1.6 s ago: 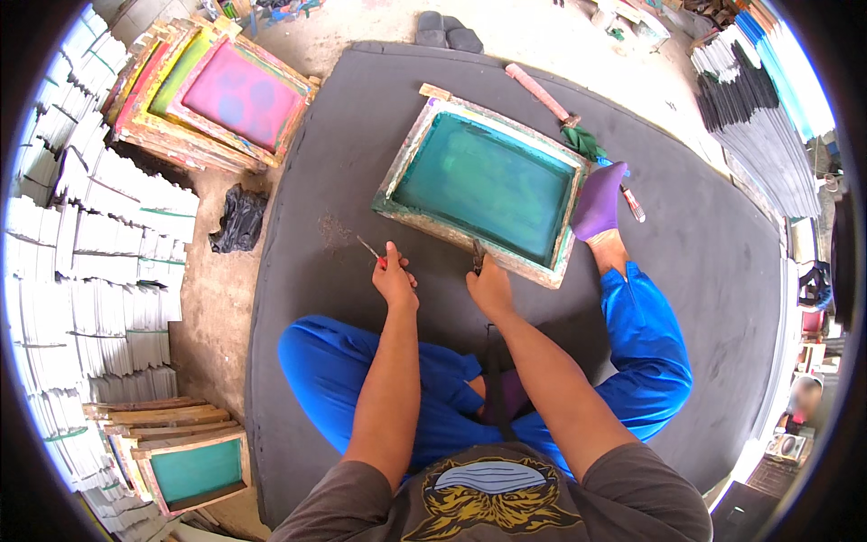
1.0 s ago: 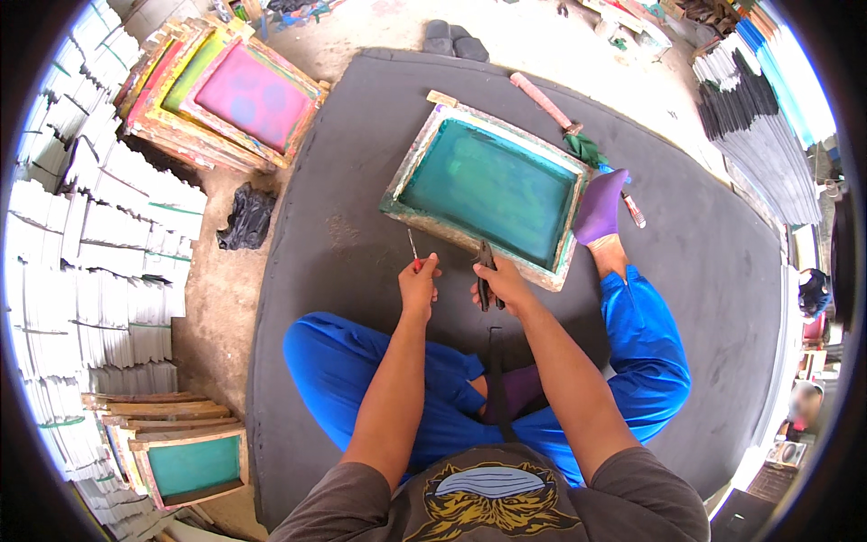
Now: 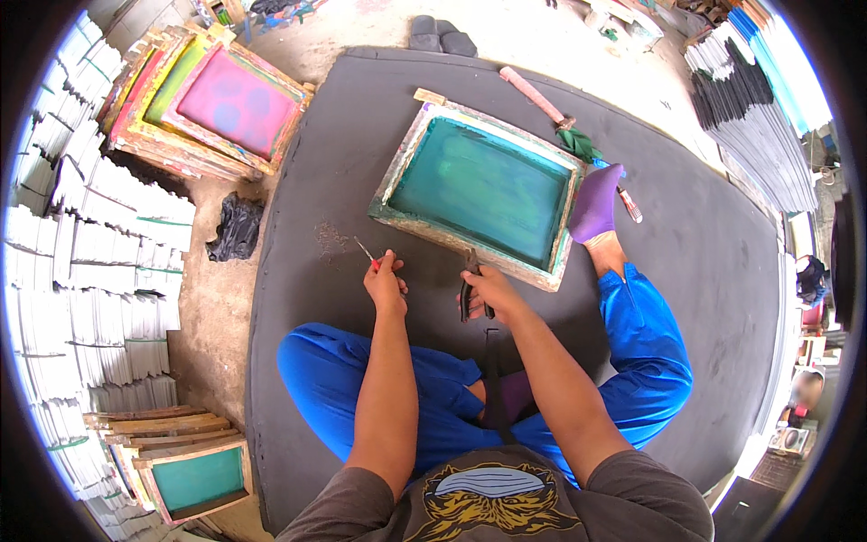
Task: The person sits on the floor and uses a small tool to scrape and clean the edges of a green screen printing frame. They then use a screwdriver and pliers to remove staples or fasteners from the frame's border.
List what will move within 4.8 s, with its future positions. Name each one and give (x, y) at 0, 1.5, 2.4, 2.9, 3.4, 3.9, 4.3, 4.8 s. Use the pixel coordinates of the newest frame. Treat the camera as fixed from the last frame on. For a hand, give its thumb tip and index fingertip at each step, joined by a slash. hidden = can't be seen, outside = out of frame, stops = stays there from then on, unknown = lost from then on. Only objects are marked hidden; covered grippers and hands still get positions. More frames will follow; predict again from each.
small red-handled screwdriver: (373, 260) (388, 260) (393, 262) (410, 260) (371, 266) (378, 264) (382, 263) (404, 261)
dark metal pliers: (470, 280) (499, 266) (477, 267) (446, 295) (489, 255) (481, 253) (476, 256) (473, 270)
left hand: (388, 251)/(392, 256) (401, 250)/(409, 255) (408, 252)/(415, 259) (426, 256)/(427, 267) (381, 246)/(389, 259) (389, 245)/(398, 257) (393, 246)/(401, 259) (420, 251)/(424, 261)
right hand: (465, 273)/(464, 278) (491, 264)/(502, 273) (472, 272)/(484, 275) (439, 299)/(447, 306) (489, 268)/(502, 265) (492, 266)/(493, 266) (477, 269)/(482, 273) (465, 275)/(477, 278)

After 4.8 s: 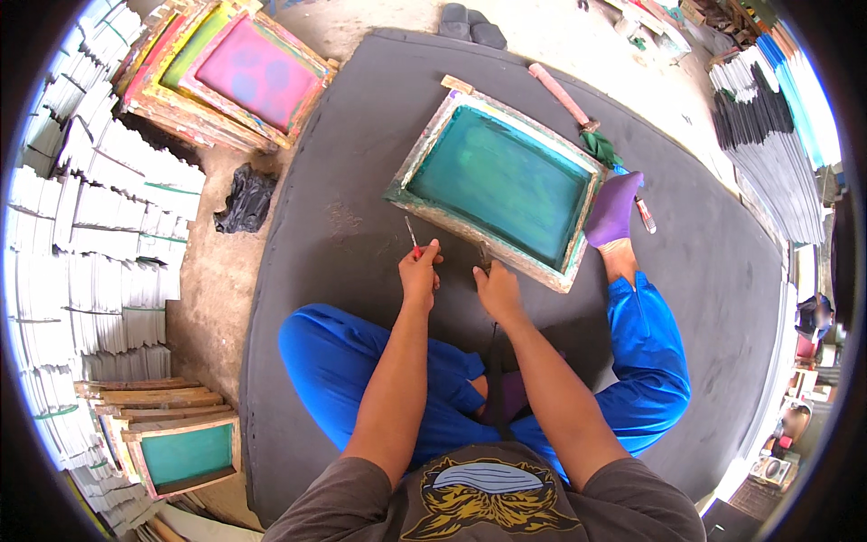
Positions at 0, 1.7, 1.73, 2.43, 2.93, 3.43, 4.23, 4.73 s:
small red-handled screwdriver: (416, 248) (430, 246) (427, 248) (419, 248) (390, 247) (397, 247) (417, 243) (417, 242)
dark metal pliers: (485, 263) (489, 260) (486, 261) (454, 285) (498, 253) (503, 246) (479, 268) (447, 277)
left hand: (434, 239)/(436, 249) (445, 238)/(451, 249) (443, 239)/(450, 249) (439, 242)/(442, 250) (405, 230)/(410, 241) (411, 229)/(418, 239) (435, 233)/(440, 242) (434, 235)/(433, 245)
right hand: (477, 267)/(488, 271) (485, 269)/(494, 262) (483, 270)/(493, 261) (447, 287)/(449, 290) (498, 267)/(505, 262) (514, 258)/(517, 261) (470, 270)/(481, 268) (440, 278)/(442, 285)

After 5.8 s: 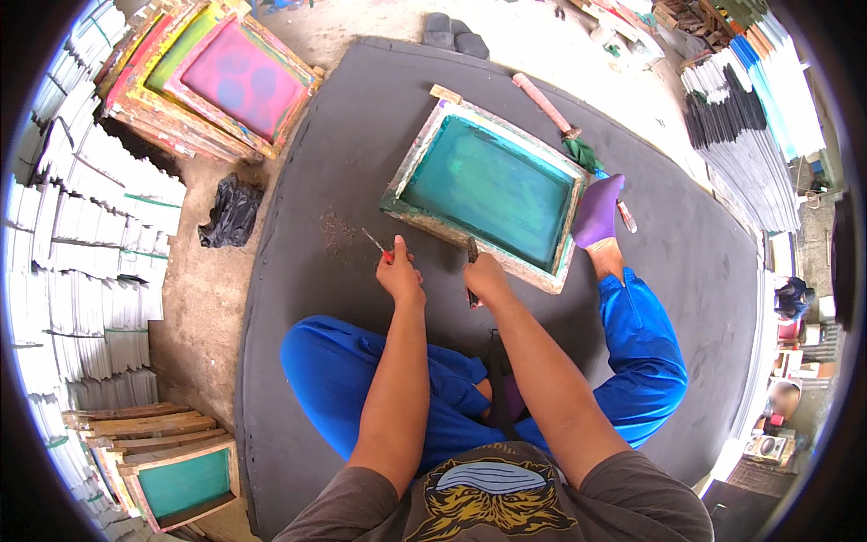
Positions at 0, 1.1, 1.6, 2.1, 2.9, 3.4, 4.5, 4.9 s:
small red-handled screwdriver: (385, 253) (397, 254) (398, 254) (406, 252) (409, 253) (399, 251) (382, 255) (385, 254)
dark metal pliers: (473, 264) (470, 269) (471, 267) (470, 265) (444, 279) (436, 282) (474, 265) (469, 261)
left hand: (393, 236)/(400, 251) (410, 239)/(415, 250) (414, 242)/(419, 251) (420, 241)/(426, 251) (431, 247)/(429, 250) (414, 244)/(413, 247) (387, 239)/(401, 252) (390, 239)/(404, 252)
right hand: (466, 267)/(468, 275) (462, 269)/(464, 271) (465, 267)/(471, 277) (465, 267)/(470, 269) (436, 280)/(436, 280) (430, 286)/(432, 287) (471, 267)/(473, 274) (467, 267)/(470, 270)

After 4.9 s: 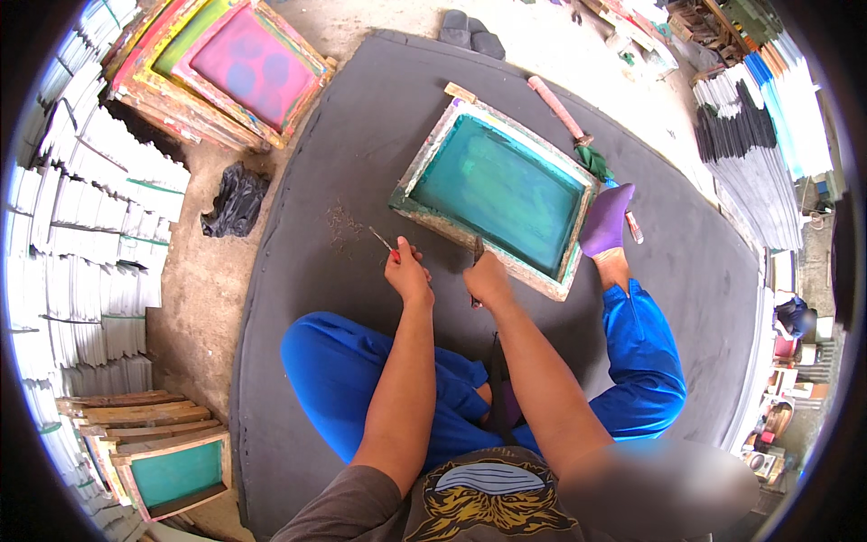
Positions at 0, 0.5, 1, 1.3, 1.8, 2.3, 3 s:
small red-handled screwdriver: (393, 251) (419, 248) (366, 250) (376, 253) (387, 251) (391, 251) (395, 251)
dark metal pliers: (477, 263) (448, 279) (465, 268) (476, 263) stops
left hand: (399, 236)/(412, 250) (436, 240)/(435, 248) (384, 233)/(387, 248) (387, 233)/(396, 249) (397, 233)/(407, 249) (400, 234)/(412, 249) (403, 235)/(415, 250)
right hand: (475, 269)/(478, 272) (441, 283)/(443, 279) (454, 265)/(458, 270) (468, 261)/(475, 272) (477, 262)/(479, 269) (475, 264)/(475, 273) (467, 267)/(472, 261)

